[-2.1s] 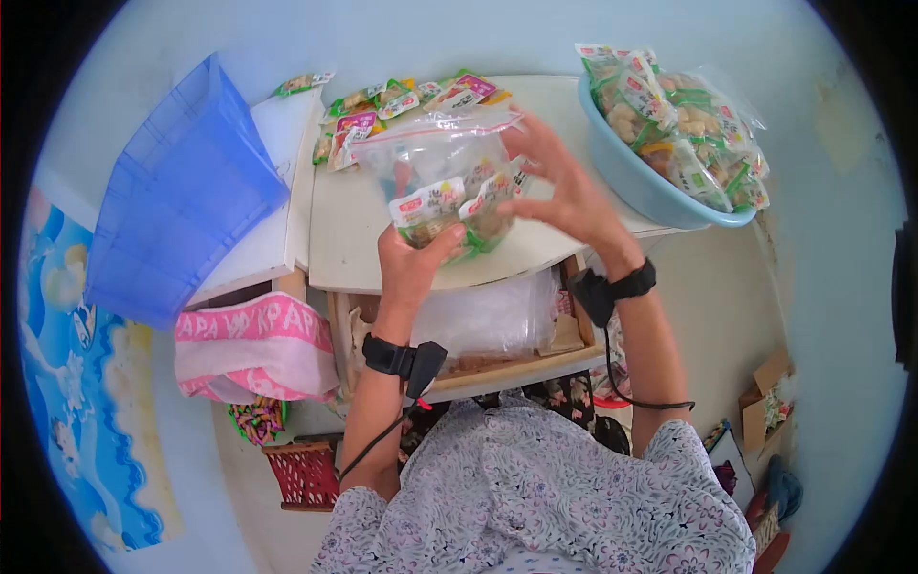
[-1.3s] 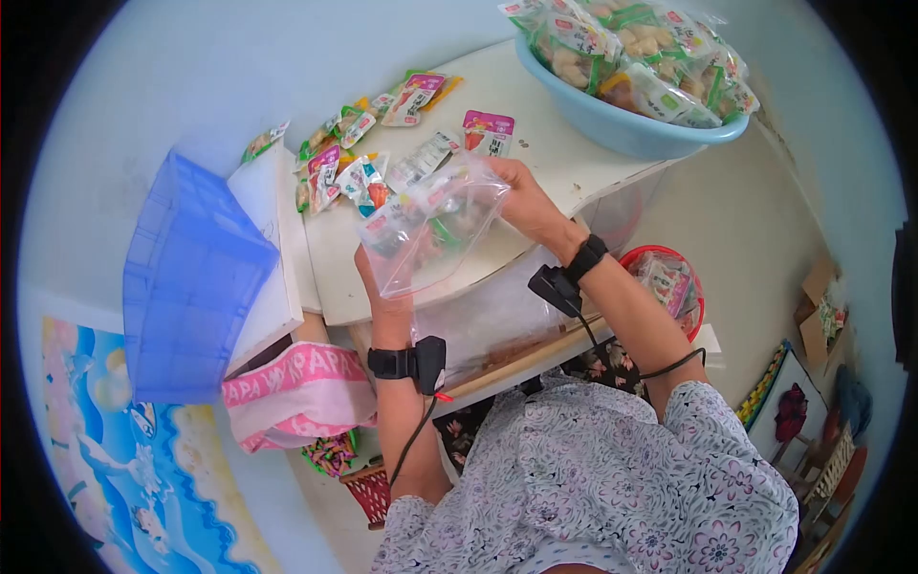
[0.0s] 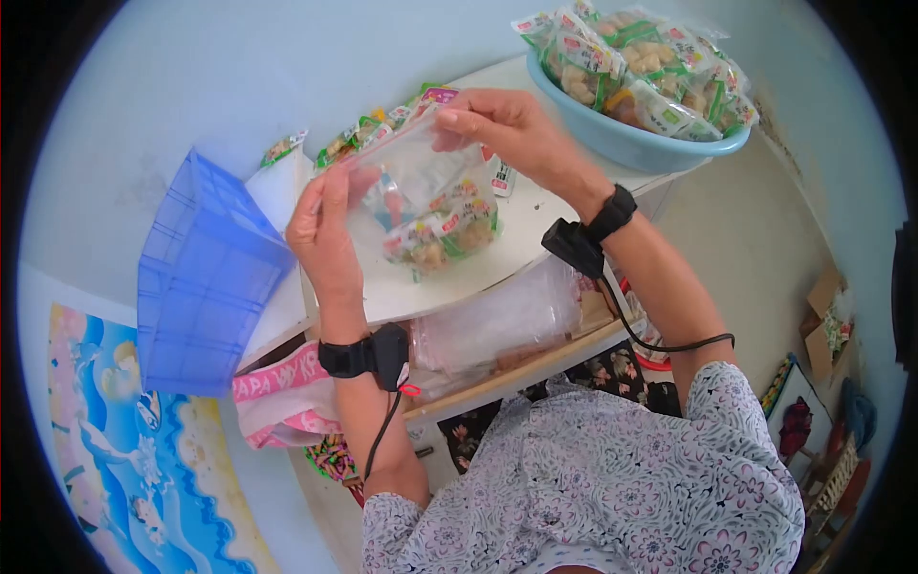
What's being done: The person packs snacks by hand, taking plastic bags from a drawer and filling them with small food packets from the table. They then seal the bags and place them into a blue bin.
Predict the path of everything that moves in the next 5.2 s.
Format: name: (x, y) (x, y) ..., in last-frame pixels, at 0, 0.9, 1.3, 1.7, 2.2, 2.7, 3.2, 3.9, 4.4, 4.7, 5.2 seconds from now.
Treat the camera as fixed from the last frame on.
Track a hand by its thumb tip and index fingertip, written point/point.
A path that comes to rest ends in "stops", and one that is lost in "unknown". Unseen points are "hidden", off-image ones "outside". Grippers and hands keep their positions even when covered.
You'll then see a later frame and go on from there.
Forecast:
clear zip bag of green snack packets: (427, 204) (441, 215) (441, 213) (452, 234) (457, 241) (453, 247) (673, 247) (656, 340) (673, 271) (676, 277) (681, 286)
left hand: (334, 172)/(346, 161) (394, 216)/(406, 208) (393, 211)/(389, 195) (410, 215)/(356, 171) (445, 264)/(428, 229) (470, 272)/(453, 240) (533, 238)/(526, 193) (491, 240)/(486, 214) (501, 240)/(493, 216) (503, 238)/(494, 215) (514, 234)/(505, 210)
right hand: (445, 115)/(432, 129) (461, 170)/(456, 183) (456, 162)/(471, 178) (474, 201)/(490, 201) (464, 160)/(471, 147) (487, 249)/(467, 223) (690, 242)/(683, 225) (664, 338)/(665, 334) (685, 270)/(678, 273) (653, 293)/(649, 303) (685, 301)/(680, 305)

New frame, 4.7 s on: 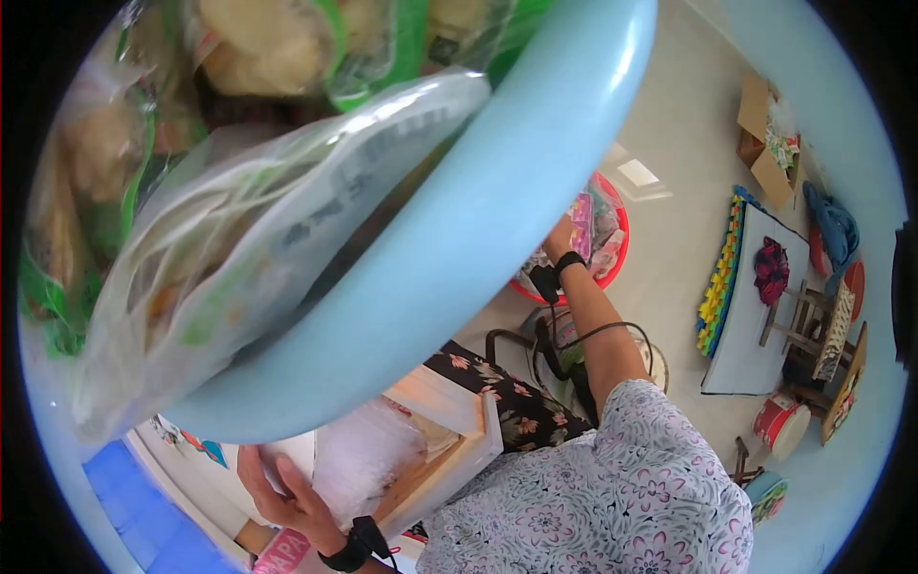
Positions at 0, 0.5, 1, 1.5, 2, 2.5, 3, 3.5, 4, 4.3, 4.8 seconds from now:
clear zip bag of green snack packets: (556, 195) (569, 201) (564, 217) (566, 224) (571, 230) stops
left hand: (273, 464)/(246, 440) (276, 459)/(246, 434) (277, 461)/(248, 437) (281, 464)/(250, 446) (278, 473)/(257, 455) (287, 471)/(263, 460) (293, 488)/(267, 481) (300, 488)/(276, 479) (302, 485)/(277, 471) stops
right hand: (536, 211)/(537, 221) (582, 220)/(578, 224) (575, 239)/(583, 245) (590, 225)/(589, 225) (460, 351)/(460, 348) (477, 373)/(472, 361) (429, 419)/(420, 408) (438, 426)/(428, 426) (439, 435)/(431, 437) (435, 425)/(428, 427) (434, 427)/(427, 429)

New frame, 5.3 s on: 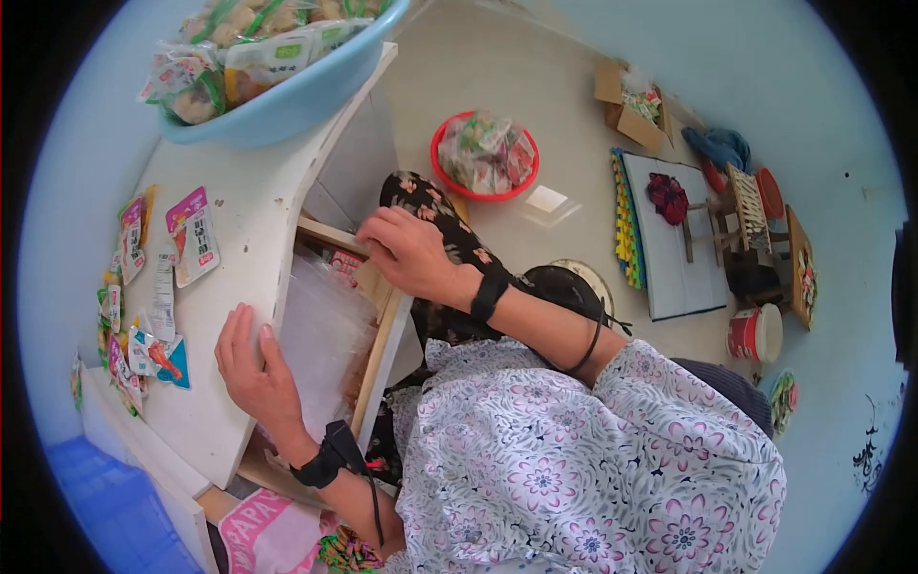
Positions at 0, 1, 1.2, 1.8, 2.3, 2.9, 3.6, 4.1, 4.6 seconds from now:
light blue basin of bagged snacks: (275, 67) (275, 67) (275, 67) (275, 67) (275, 67) (275, 67) (275, 43) (298, 45) (371, 69)
left hand: (259, 331)/(244, 308) (259, 333)/(246, 314) (260, 335)/(246, 315) (265, 336)/(245, 318) (228, 409)/(199, 392) (178, 221)/(177, 213) (230, 108)/(243, 112) (243, 130)/(247, 118) (303, 153)/(294, 128)
right hand: (372, 244)/(367, 240) (375, 246)/(365, 242) (375, 246)/(367, 243) (369, 250)/(364, 242) (370, 246)/(361, 243) (442, 25)/(435, 33) (367, 5)/(369, 22) (398, 25)/(387, 25) (492, 101)/(478, 80)

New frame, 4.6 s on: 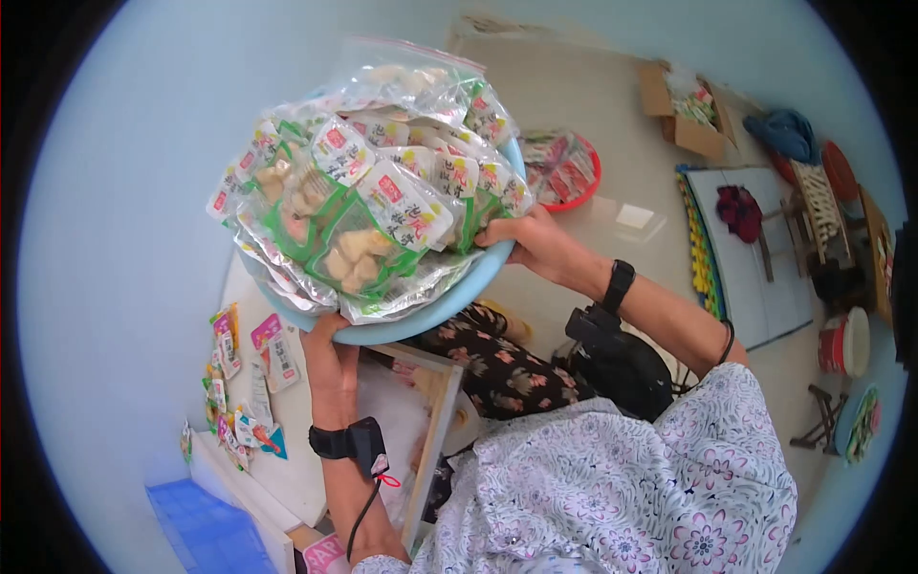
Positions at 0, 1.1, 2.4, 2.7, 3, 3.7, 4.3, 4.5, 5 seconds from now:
light blue basin of bagged snacks: (376, 208) (568, 238) (541, 264) (541, 269) (547, 281) (541, 266) (548, 292) stops
left hand: (335, 314)/(326, 283) (538, 296)/(534, 289) (532, 320)/(530, 318) (541, 318)/(538, 319) (546, 335)/(541, 339) (532, 274)/(512, 263) (517, 282)/(521, 252) (379, 381)/(375, 349) (384, 453)/(381, 433)
right hand: (481, 235)/(471, 202) (627, 274)/(625, 256) (585, 272)/(587, 261) (588, 278)/(591, 271) (594, 296)/(596, 289) (595, 288)/(600, 287) (502, 277)/(501, 270) (447, 334)/(446, 326) (444, 385)/(442, 384)

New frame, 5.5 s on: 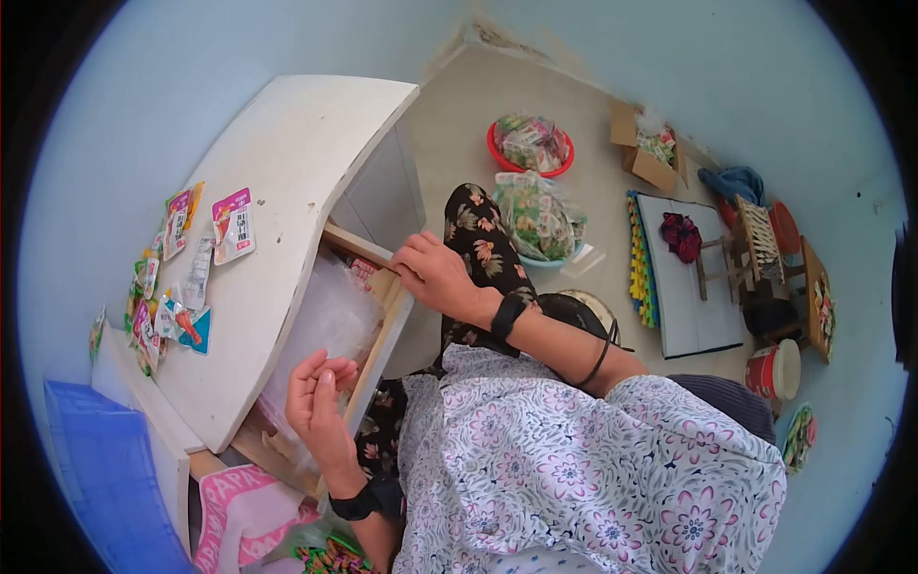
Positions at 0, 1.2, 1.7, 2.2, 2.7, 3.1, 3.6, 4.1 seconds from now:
blue plastic bin: (112, 481) (116, 478) (72, 456) (227, 105) (317, 88) (298, 98) stops
right hand: (402, 271)/(402, 266) (328, 333)/(311, 340) (330, 343)/(319, 351) (343, 346)/(335, 347) (349, 354)/(339, 352) (351, 357)/(343, 353) (342, 353)/(332, 354) (352, 353)/(349, 356)

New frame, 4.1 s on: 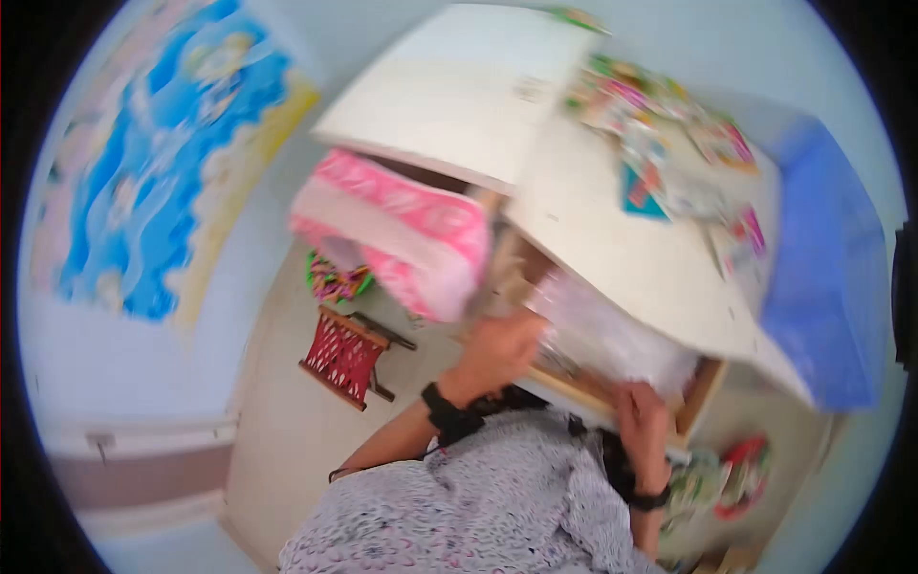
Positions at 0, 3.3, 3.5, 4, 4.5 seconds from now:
empty clear zip bag: hidden hidden hidden (611, 351) (650, 346)
left hand: (531, 338)/(545, 327) (560, 363)/(549, 355) (537, 336)/(539, 327) (543, 326)/(545, 319) (535, 317)/(530, 297)
right hand: (625, 394)/(622, 390) (592, 360)/(601, 355) (604, 364)/(611, 359) (634, 372)/(634, 362) (689, 387)/(686, 376)

